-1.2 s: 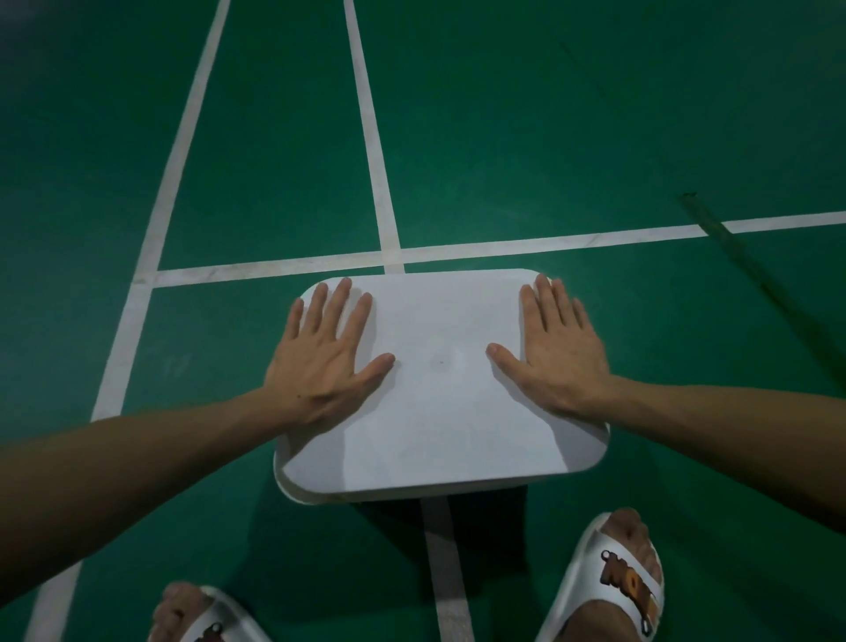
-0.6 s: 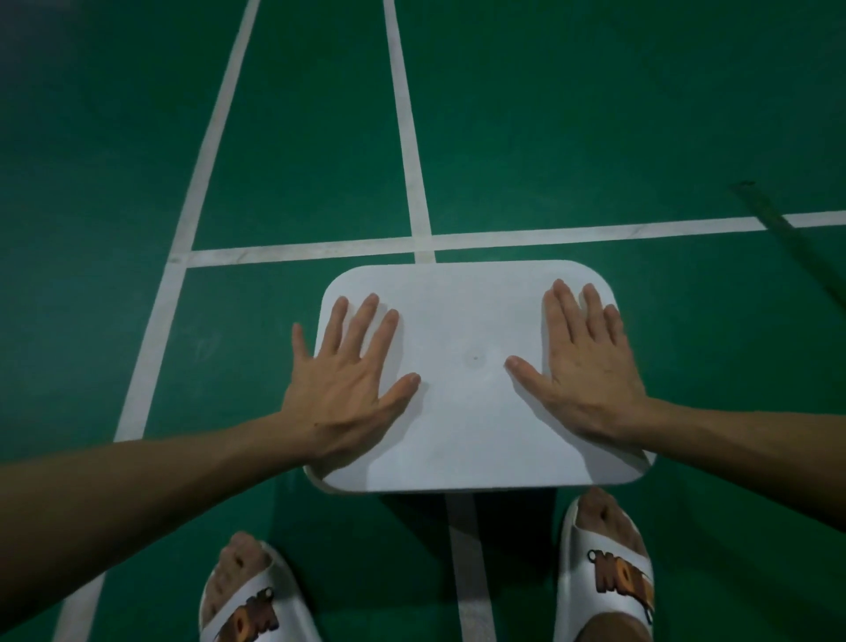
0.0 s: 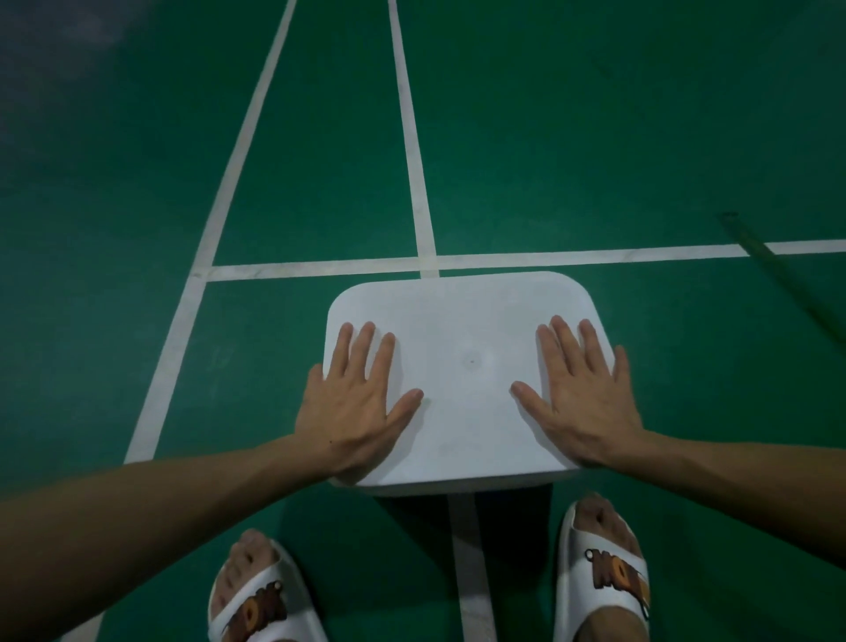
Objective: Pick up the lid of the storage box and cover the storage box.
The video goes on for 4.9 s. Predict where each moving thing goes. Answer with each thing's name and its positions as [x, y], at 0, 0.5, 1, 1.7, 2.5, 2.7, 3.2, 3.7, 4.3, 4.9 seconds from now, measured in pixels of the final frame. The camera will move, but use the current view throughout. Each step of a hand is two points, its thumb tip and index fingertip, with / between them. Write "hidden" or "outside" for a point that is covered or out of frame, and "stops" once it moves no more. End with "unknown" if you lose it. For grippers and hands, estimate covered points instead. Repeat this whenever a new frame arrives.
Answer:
white plastic storage box lid: [472, 361] [471, 366] [473, 359] [473, 351] [467, 339] [469, 341] stops
left hand: [415, 385]/[387, 328] [424, 392]/[399, 328] [402, 405]/[384, 345] [365, 406]/[339, 359] [372, 414]/[326, 357] [366, 429]/[308, 375] [363, 437]/[326, 366] [346, 438]/[328, 419] [348, 431]/[312, 407] [354, 439]/[324, 407]
right hand: [521, 381]/[546, 321] [522, 385]/[546, 323] [498, 392]/[516, 323] [431, 441]/[442, 355] [418, 447]/[428, 351] [415, 468]/[413, 369] [411, 473]/[404, 377] [401, 466]/[393, 382] [394, 465]/[389, 381] [404, 464]/[410, 406]

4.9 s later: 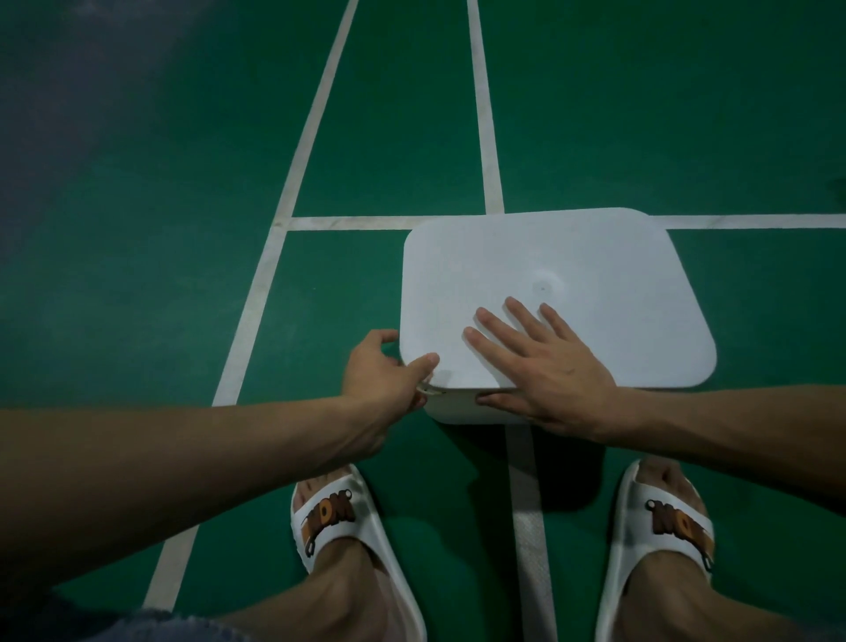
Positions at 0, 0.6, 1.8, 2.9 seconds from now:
white plastic storage box lid: [543, 287] [541, 285] [550, 256] [548, 258]
left hand: [433, 361]/[404, 334] [447, 298]/[406, 258] [453, 256]/[433, 216] [504, 229]/[483, 186]
right hand: [478, 390]/[482, 343] [592, 287]/[623, 223] [609, 272]/[654, 230] [569, 235]/[612, 181]

